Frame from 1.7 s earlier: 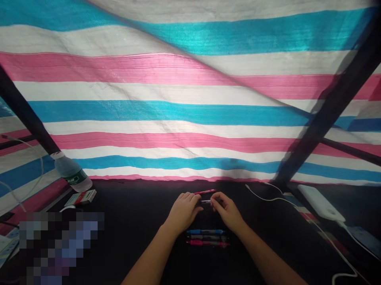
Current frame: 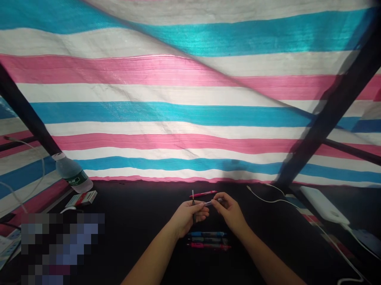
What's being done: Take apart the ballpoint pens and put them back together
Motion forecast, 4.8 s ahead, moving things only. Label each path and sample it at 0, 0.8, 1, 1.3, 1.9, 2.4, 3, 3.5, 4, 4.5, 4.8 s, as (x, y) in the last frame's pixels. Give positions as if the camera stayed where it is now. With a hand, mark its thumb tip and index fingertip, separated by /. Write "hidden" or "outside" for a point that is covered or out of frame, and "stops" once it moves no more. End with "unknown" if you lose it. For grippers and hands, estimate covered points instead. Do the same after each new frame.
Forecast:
black and clear ballpoint pen: (205, 204) (201, 205) (204, 203) (206, 203) (197, 199) (199, 201) (205, 201) (205, 202) (206, 201) (197, 197) (204, 202)
left hand: (205, 203)/(206, 205) (206, 202)/(205, 204) (207, 202)/(206, 204) (207, 202)/(206, 203) (200, 196)/(199, 194) (203, 199)/(201, 197) (206, 201)/(204, 200) (205, 201)/(205, 202) (204, 199)/(204, 201) (200, 204)/(206, 196) (200, 207)/(207, 200)
right hand: (212, 200)/(214, 201) (229, 191)/(224, 194) (213, 201)/(213, 199) (210, 203)/(210, 207) (221, 194)/(217, 197) (215, 198)/(213, 204) (212, 201)/(212, 208) (217, 196)/(213, 202) (210, 202)/(210, 202) (217, 201)/(219, 206) (220, 196)/(215, 200)

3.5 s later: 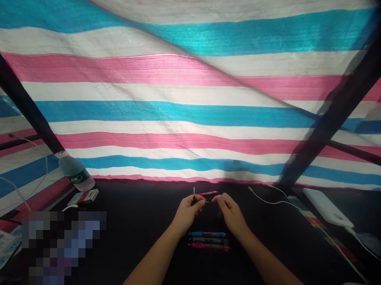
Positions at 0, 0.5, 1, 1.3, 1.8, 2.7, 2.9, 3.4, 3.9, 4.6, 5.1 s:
black and clear ballpoint pen: (206, 202) (207, 201) (198, 197) (205, 202) (204, 202) (205, 199) (205, 199) (205, 202) (209, 203) (208, 203) (203, 200)
left hand: (206, 201)/(206, 202) (205, 199)/(205, 201) (201, 204)/(207, 196) (201, 207)/(208, 200) (208, 208)/(205, 202) (193, 191)/(186, 192) (198, 195)/(194, 188) (203, 199)/(204, 199) (189, 186)/(191, 189) (191, 187)/(194, 189) (197, 190)/(200, 193)
right hand: (218, 196)/(214, 203) (211, 202)/(211, 203) (218, 201)/(220, 206) (221, 196)/(216, 201) (206, 211)/(205, 212) (209, 208)/(205, 207) (210, 206)/(208, 208) (209, 208)/(206, 208) (211, 205)/(206, 204) (210, 206)/(206, 206) (208, 208)/(205, 206)

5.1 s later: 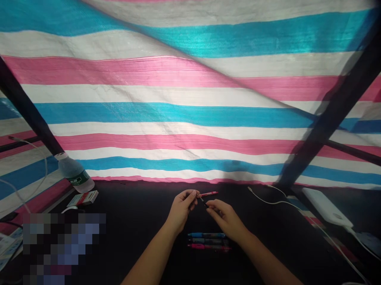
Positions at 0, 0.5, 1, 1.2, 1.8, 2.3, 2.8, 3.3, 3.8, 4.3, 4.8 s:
left hand: (197, 191)/(200, 193) (199, 201)/(204, 191) (197, 200)/(205, 193) (194, 201)/(205, 195) (205, 207)/(210, 200) (201, 200)/(202, 201) (200, 202)/(204, 198) (197, 200)/(201, 198) (203, 207)/(206, 204) stops
right hand: (208, 209)/(205, 207) (210, 207)/(206, 205) (210, 207)/(205, 206) (210, 207)/(206, 207) (209, 210)/(208, 200) (216, 199)/(211, 193) (216, 199)/(208, 192) (214, 202)/(209, 196) (212, 206)/(209, 207) (210, 207)/(207, 209) (212, 203)/(212, 211)

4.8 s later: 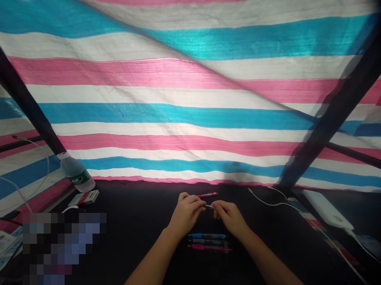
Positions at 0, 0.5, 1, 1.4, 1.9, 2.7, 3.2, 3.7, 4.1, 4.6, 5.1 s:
black and clear ballpoint pen: (207, 207) (207, 206) (207, 205) (208, 206) (207, 206) (226, 204) (226, 203) (219, 207) (217, 210) (214, 213) (209, 231)
left hand: (204, 207)/(208, 204) (205, 207)/(208, 203) (205, 206)/(207, 203) (205, 207)/(208, 204) (205, 206)/(207, 204) (196, 206)/(202, 198) (196, 206)/(202, 200) (200, 202)/(206, 202) (200, 200)/(205, 201) (202, 218)/(205, 218) (202, 231)/(206, 228)
right hand: (213, 204)/(212, 212) (210, 207)/(211, 206) (211, 205)/(212, 211) (213, 201)/(217, 215) (212, 203)/(211, 207) (248, 187)/(249, 200) (247, 190)/(251, 201) (242, 193)/(246, 204) (239, 194)/(243, 205) (234, 191)/(229, 191) (237, 188)/(232, 190)

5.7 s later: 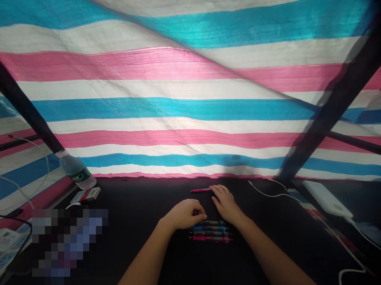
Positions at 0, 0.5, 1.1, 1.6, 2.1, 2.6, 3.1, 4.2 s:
red ballpoint pen: (203, 190) (206, 195) (206, 194) (205, 196) (205, 197) (204, 199) (205, 200) (194, 188)
left hand: (206, 217)/(206, 219) (196, 195)/(200, 190) (196, 192)/(197, 200) (202, 200)/(200, 191) (202, 199)/(202, 200) (201, 200)/(200, 205) (202, 202)/(200, 205) (198, 189)/(196, 197)
right hand: (214, 197)/(208, 188) (215, 190)/(216, 201) (216, 189)/(218, 196) (214, 191)/(215, 196) (213, 194)/(212, 198) (212, 196)/(209, 200) (212, 196)/(209, 201) (216, 191)/(213, 192)

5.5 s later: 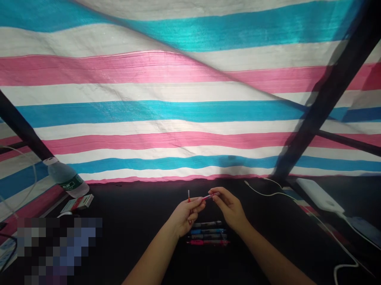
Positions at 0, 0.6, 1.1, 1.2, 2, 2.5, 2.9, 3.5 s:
right hand: (213, 196)/(210, 192) (216, 194)/(214, 191) (207, 200)/(206, 204) (208, 198)/(207, 200) (213, 193)/(209, 194) (207, 198)/(205, 200) (207, 198)/(205, 201) (205, 200)/(202, 205)

